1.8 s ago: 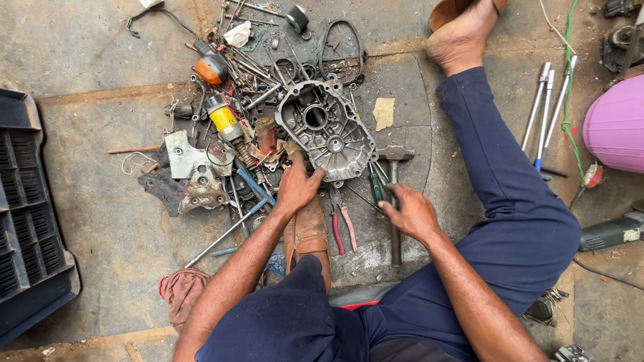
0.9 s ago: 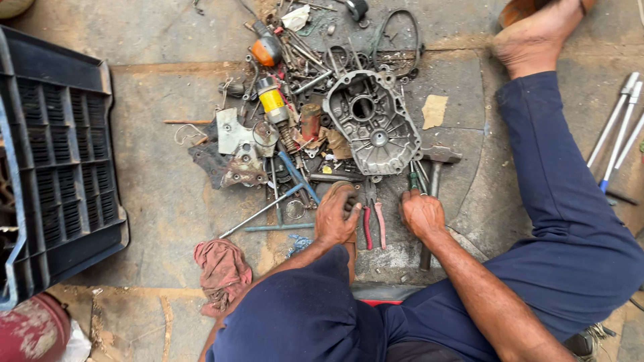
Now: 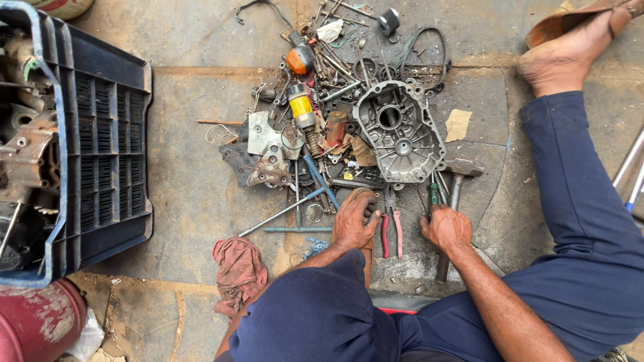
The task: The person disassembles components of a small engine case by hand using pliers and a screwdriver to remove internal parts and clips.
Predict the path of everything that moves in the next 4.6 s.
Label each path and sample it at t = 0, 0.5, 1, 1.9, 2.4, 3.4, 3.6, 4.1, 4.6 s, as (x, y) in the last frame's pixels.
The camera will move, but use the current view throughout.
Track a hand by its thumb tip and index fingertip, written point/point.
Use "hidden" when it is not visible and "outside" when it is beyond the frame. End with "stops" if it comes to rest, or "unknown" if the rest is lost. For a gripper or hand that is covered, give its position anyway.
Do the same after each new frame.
left hand: (380, 212)/(376, 200) (376, 215)/(373, 201) (376, 215)/(373, 192) outside outside unknown
right hand: (423, 220)/(435, 217) (432, 219)/(422, 194) (486, 200)/(463, 180) (632, 15)/outside (618, 9)/outside (606, 6)/outside (601, 8)/outside (537, 55)/(569, 25) (437, 198)/(444, 186)

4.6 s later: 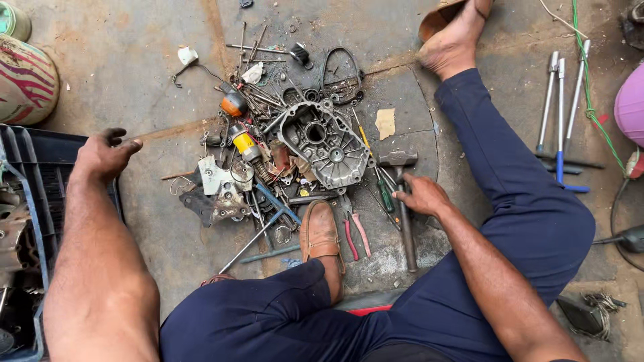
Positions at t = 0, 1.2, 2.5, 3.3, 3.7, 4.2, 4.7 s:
pink plastic tool bucket: (632, 106) outside outside outside outside outside outside
right hand: (394, 196)/(399, 184) outside outside outside outside outside outside

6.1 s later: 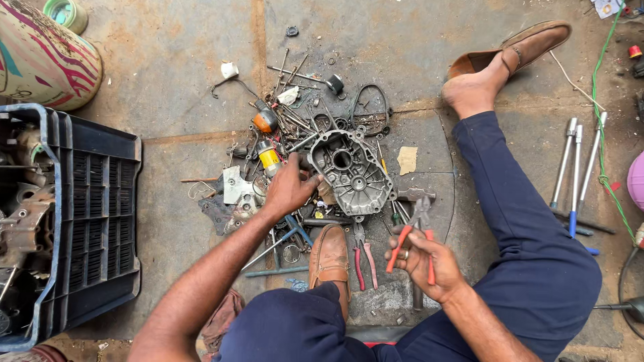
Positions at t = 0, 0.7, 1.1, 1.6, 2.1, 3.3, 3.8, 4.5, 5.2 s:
orange-handled circlip pliers: (417, 233) (348, 221) (350, 204) (347, 184) (348, 180) (348, 179) (347, 179) (345, 179) (351, 181)
left hand: (323, 177)/(306, 165) (348, 196)/(348, 211) (328, 169)/(313, 161) (334, 168)/(322, 139) (330, 167)/(321, 139) stops
right hand: (412, 233)/(394, 229) (355, 223)/(328, 220) (352, 214)/(331, 203) (350, 192)/(331, 189) (351, 182)/(332, 187) (357, 182)/(334, 187) (354, 182)/(333, 186) (353, 172)/(335, 178) (348, 178)/(338, 179)

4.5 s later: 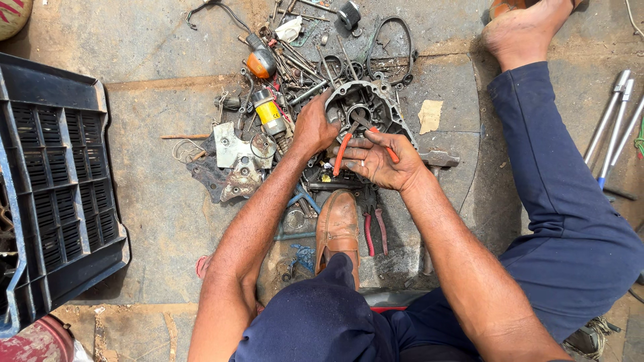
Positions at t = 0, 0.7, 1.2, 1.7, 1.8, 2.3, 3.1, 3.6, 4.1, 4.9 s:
orange-handled circlip pliers: (360, 137) (365, 139) (368, 152) (362, 142) (361, 141) (358, 140) (359, 135) (368, 132) (377, 132) (367, 103)
left hand: (336, 122)/(329, 85) (335, 125)/(328, 88) (336, 123)/(327, 88) (337, 134)/(319, 112) (340, 144)/(326, 127) (337, 141)/(329, 132) (358, 144)/(349, 124) (371, 163)/(369, 131) (363, 161)/(385, 124) (364, 120)/(381, 90)
right hand: (370, 129)/(348, 136) (362, 135)/(349, 136) (369, 155)/(354, 158) (366, 143)/(347, 145) (365, 143)/(347, 144) (362, 140)/(346, 142) (363, 130)/(353, 127) (376, 117)/(367, 126) (402, 104)/(407, 101) (398, 46)/(397, 50)

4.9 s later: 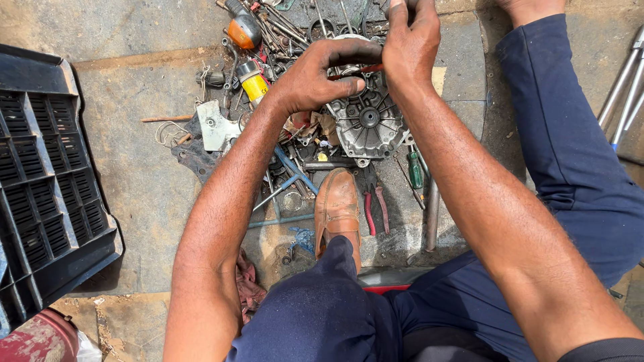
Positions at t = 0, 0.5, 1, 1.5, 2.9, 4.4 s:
grey aluminium engine case: (364, 101) (364, 101) (364, 101) (364, 101) (361, 99) (344, 151)
orange-handled circlip pliers: (364, 70) (368, 64) (355, 65) (358, 70) (483, 142) (394, 177)
left hand: (361, 90)/(379, 54) (361, 72)/(373, 52) (329, 11)/(333, 27) (325, 24)/(324, 50) (329, 127)/(321, 94) (351, 185)/(337, 149)
right hand: (398, 1)/(396, 6) outside/(386, 0) outside outside/(401, 1) (494, 194)/(486, 169) (393, 183)/(387, 187)

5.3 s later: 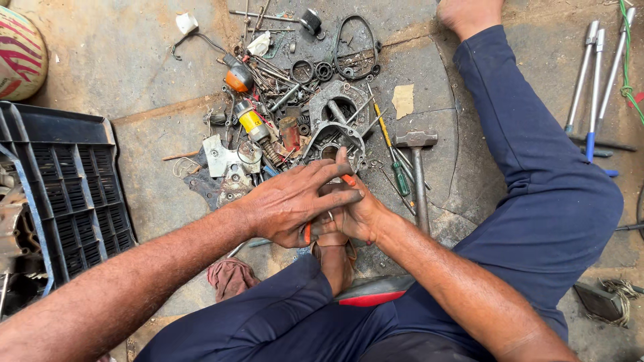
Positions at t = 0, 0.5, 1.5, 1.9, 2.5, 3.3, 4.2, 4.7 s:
orange-handled circlip pliers: (328, 196) (319, 159) (311, 156) (311, 156) (309, 154) (314, 161) (323, 162) (324, 164)
left hand: (317, 242)/(360, 190) (331, 182)/(273, 126) (321, 176)/(265, 133) (323, 177)/(270, 133) (321, 174)/(271, 125) (323, 172)/(282, 140) (330, 169)/(293, 150) (347, 182)/(296, 148)
right hand: (349, 153)/(305, 178) (363, 172)/(355, 176) (358, 176)/(353, 173) (358, 176)/(353, 174) (360, 177)/(355, 175) (356, 183)/(355, 178) (324, 210)/(326, 200) (329, 203)/(336, 202)

